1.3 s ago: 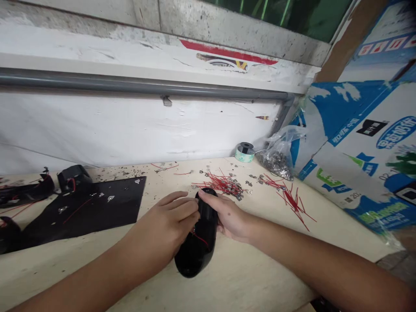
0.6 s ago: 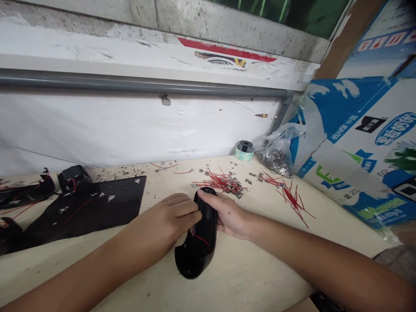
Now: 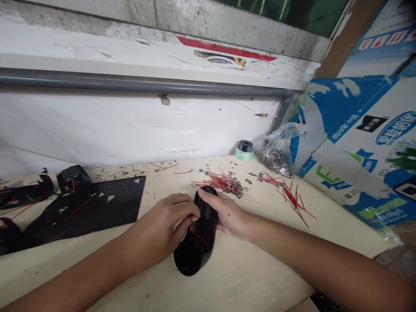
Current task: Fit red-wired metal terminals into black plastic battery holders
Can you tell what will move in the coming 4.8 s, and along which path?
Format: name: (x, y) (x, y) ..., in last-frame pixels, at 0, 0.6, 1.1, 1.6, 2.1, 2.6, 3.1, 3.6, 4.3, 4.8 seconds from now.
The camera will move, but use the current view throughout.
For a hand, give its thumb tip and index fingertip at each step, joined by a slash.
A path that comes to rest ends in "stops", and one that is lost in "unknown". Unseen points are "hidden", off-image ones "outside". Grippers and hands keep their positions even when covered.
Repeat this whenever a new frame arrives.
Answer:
black plastic battery holder: (198, 234) (196, 233) (197, 231) (197, 234) (197, 232) (196, 234) (205, 224) (196, 219) (195, 221) (201, 210)
left hand: (190, 215)/(200, 222) (188, 216)/(199, 222) (189, 215)/(201, 220) (189, 218)/(201, 226) (191, 215)/(202, 222) (192, 217)/(201, 218) (204, 206)/(209, 202) (201, 203)/(203, 205) (199, 204)/(204, 205) (202, 208)/(207, 208)
right hand: (198, 189)/(200, 201) (198, 190)/(200, 201) (198, 189)/(201, 201) (197, 190)/(200, 203) (198, 189)/(201, 202) (196, 190)/(198, 206) (202, 181)/(200, 197) (195, 207)/(196, 201) (199, 204)/(200, 199) (200, 192)/(204, 192)

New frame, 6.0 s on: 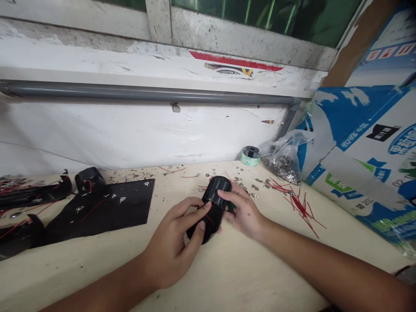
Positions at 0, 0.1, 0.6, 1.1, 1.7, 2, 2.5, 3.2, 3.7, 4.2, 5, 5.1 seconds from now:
black plastic battery holder: (211, 209) (212, 212) (208, 222) (205, 227) (206, 228) (204, 219) (194, 206) (187, 198) (185, 199) (200, 217) (204, 225) (205, 226)
small green-handled tool: (231, 206) (232, 204) (226, 211) (223, 215) (223, 216) (227, 209) (232, 214) (232, 244) (242, 231) (233, 194) hidden hidden
left hand: (206, 223)/(220, 210) (203, 215)/(212, 201) (206, 208)/(209, 210) (209, 212)/(210, 209) (209, 212)/(210, 211) (206, 206)/(208, 204) (195, 195)/(193, 195) (189, 191)/(186, 186) (186, 191)/(181, 187) (201, 203)/(196, 193) unknown
right hand: (219, 193)/(218, 191) (219, 193)/(219, 192) (210, 198)/(209, 199) (206, 202)/(205, 202) (205, 204)/(203, 203) (211, 193)/(208, 190) (213, 222)/(205, 215) (202, 249)/(191, 248) (218, 223)/(208, 221) (228, 194)/(228, 196) (234, 169)/(235, 173) (234, 167)/(235, 171)

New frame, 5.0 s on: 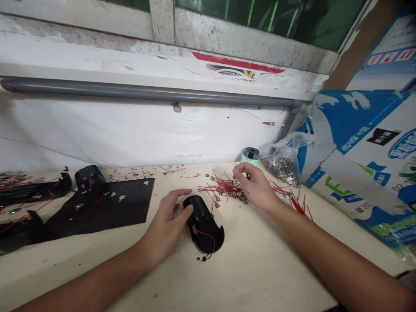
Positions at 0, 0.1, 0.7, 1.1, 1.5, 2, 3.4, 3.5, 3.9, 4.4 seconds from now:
black plastic battery holder: (204, 225) (204, 226) (205, 227) (202, 224) (196, 216) stops
small green-handled tool: hidden hidden hidden hidden (224, 204) (210, 200) (208, 202) (208, 202) (209, 203) (212, 196)
red wire with metal terminal: (235, 172) (236, 174) (205, 203) (194, 211) (184, 195) (196, 208) (194, 214) (194, 214) (194, 215) (190, 205)
right hand: (234, 170)/(235, 174) (234, 168)/(236, 172) (213, 206)/(207, 205) (206, 225)/(199, 223) (212, 217)/(208, 188) (203, 205)/(205, 200) (199, 209)/(201, 207) (200, 208)/(204, 212) (200, 209)/(209, 217) (204, 200)/(205, 197)

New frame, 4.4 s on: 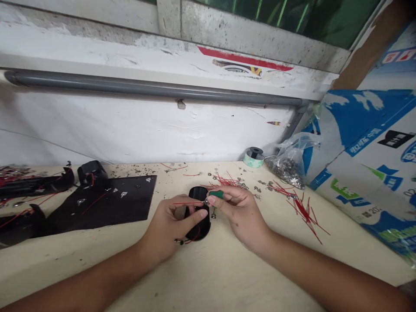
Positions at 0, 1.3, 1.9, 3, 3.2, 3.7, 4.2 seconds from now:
small green-handled tool: (216, 195) (211, 201) (210, 202) (225, 203) stops
left hand: (206, 209)/(205, 207) (202, 208)/(205, 212) (201, 206)/(205, 210) (203, 205)/(201, 209) (203, 208)/(202, 213) (202, 210)/(203, 216) (202, 208)/(200, 208)
right hand: (208, 199)/(208, 196) (204, 204)/(206, 206) (203, 204)/(201, 200) (208, 197)/(209, 205) (207, 198)/(212, 213) stops

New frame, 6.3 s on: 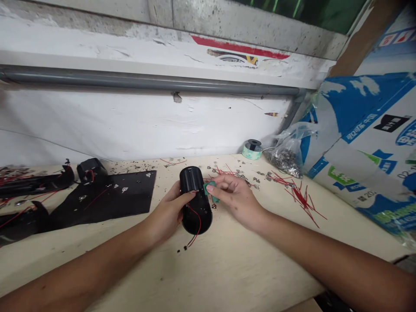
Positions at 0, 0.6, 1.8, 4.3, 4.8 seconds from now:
black plastic battery holder: (195, 200) (197, 207) (188, 188) hidden hidden
small green-handled tool: (212, 191) (209, 201) (216, 192) hidden hidden
left hand: (199, 190)/(198, 181) (200, 193)/(200, 188) (184, 180)/(195, 181) (164, 174)/(161, 168) (95, 181)/(86, 181)
right hand: (208, 187)/(212, 186) (201, 195)/(215, 198) (207, 195)/(202, 185) unknown

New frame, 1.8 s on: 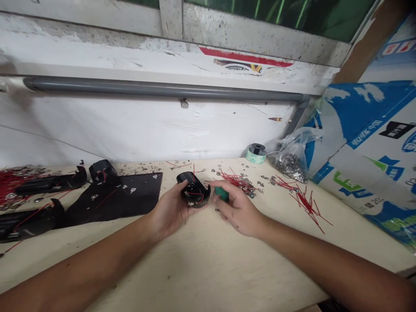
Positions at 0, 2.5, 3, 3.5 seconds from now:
black plastic battery holder: (103, 172) (103, 172) (103, 175) (193, 171)
left hand: (190, 182)/(200, 183) (172, 176)/(169, 171) (107, 181)/(98, 181) (182, 203)/(190, 198)

